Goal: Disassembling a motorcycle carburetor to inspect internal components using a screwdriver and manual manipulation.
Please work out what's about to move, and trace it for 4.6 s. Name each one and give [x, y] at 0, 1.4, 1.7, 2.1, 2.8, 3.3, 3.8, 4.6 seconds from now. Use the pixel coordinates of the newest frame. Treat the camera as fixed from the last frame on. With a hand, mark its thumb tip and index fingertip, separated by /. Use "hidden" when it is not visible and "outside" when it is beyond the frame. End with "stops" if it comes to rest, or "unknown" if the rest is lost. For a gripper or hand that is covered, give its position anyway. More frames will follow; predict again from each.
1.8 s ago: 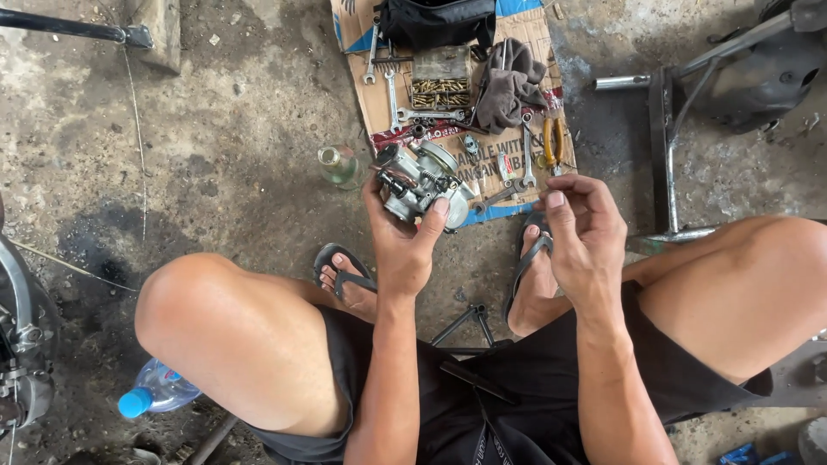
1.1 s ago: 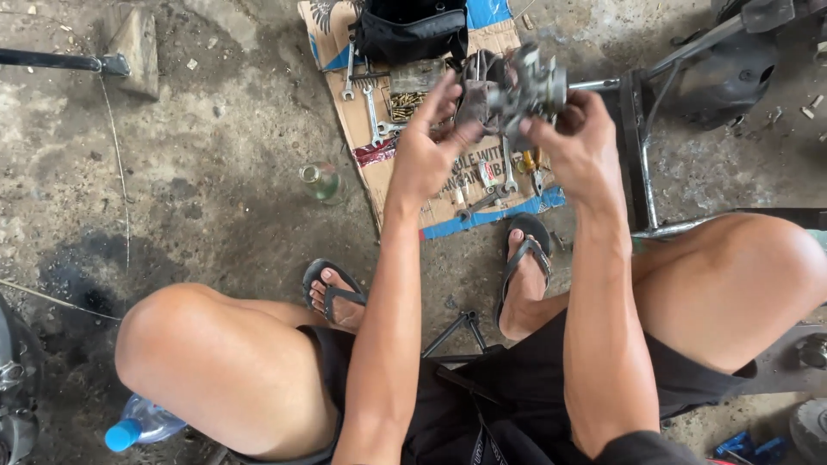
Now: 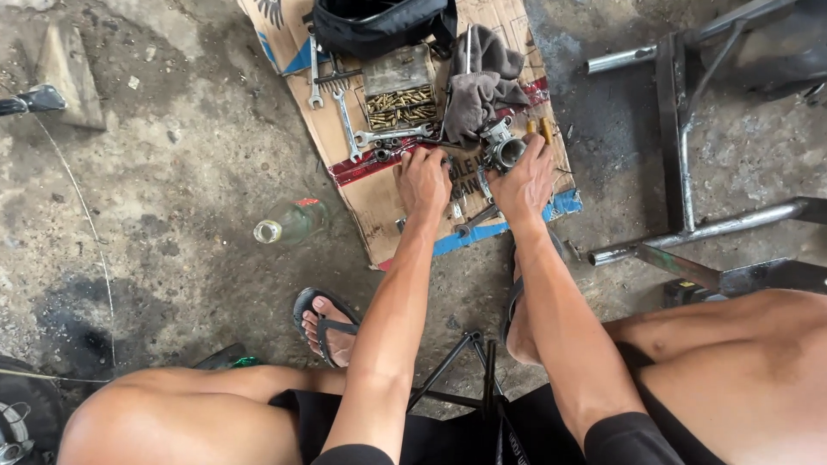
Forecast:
small gray metal cover plate: hidden [373, 197] [367, 220] [364, 240] [352, 318] [310, 420] [327, 389] [264, 443]
thin metal needle: hidden hidden hidden [442, 132] [367, 197] hidden hidden hidden
left hand: [446, 166]/[443, 159] [383, 202]/[368, 185] [368, 222]/[367, 212] [374, 215]/[383, 220] [261, 283]/[407, 260] [215, 380]/[393, 335] [320, 427]/[327, 402] outside/[279, 449]
right hand: [493, 174]/[527, 141] [445, 162]/[445, 150] [438, 165]/[438, 149] [438, 160]/[441, 154] [377, 136]/[343, 143] [320, 436]/[276, 440] [325, 374]/[335, 385] outside/[283, 455]

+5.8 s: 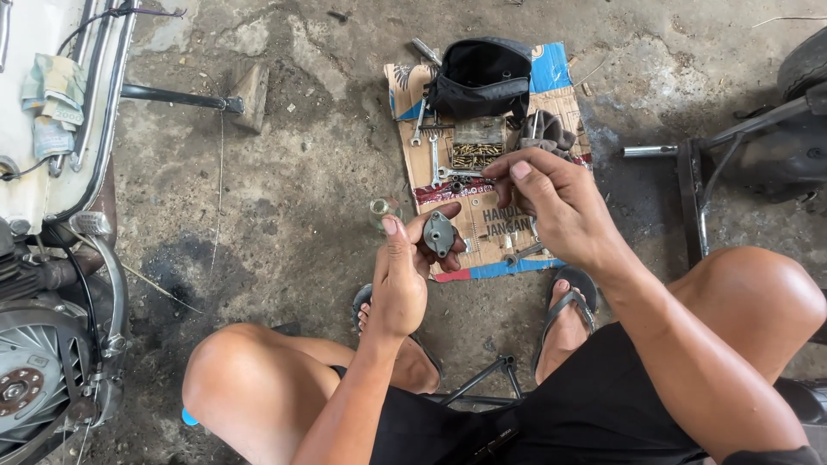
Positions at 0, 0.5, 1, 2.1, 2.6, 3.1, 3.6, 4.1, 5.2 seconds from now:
small gray metal cover plate: [439, 234] [408, 235] [408, 214] [439, 199] [450, 212] [463, 229] [481, 251] [471, 246] [478, 229]
gray cloth rag: [544, 136] [544, 136] [540, 145] [671, 19] [458, 229] [484, 222] [543, 217] [501, 225] [497, 206]
left hand: [387, 225]/[454, 208] [426, 220]/[445, 242] [401, 198]/[431, 214] [436, 212]/[442, 187] [451, 236]/[469, 247] [468, 248]/[484, 240] [453, 239]/[496, 225] [472, 258]/[456, 232] [489, 241]/[484, 231]
right hand: [519, 163]/[482, 171] [619, 67]/[604, 21] [532, 154]/[541, 162] outside [486, 229]/[469, 196] [490, 206]/[469, 202] [599, 121]/[551, 152] [518, 213]/[485, 232] [491, 209]/[482, 231]

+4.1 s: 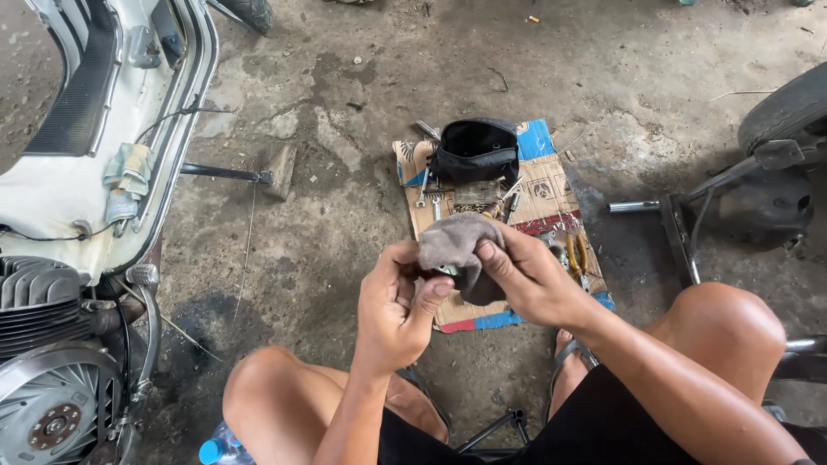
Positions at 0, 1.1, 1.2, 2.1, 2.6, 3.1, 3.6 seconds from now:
small gray metal cover plate: [446, 269] [456, 260] [456, 266] hidden hidden [424, 237] [448, 243]
gray cloth rag: [463, 248] [462, 235] [461, 237] [457, 248] [457, 252] [544, 170] [474, 199]
left hand: [446, 277]/[435, 259] [465, 269]/[461, 262] [469, 277]/[462, 267] [431, 263]/[439, 253] [434, 259]/[446, 259] [408, 223]/[425, 218] [439, 224]/[449, 222]
right hand: [480, 242]/[458, 259] [462, 241]/[457, 260] [455, 234]/[451, 256] [462, 254]/[456, 244] [456, 256]/[455, 257] [594, 110]/[586, 75] [508, 205]/[506, 185]

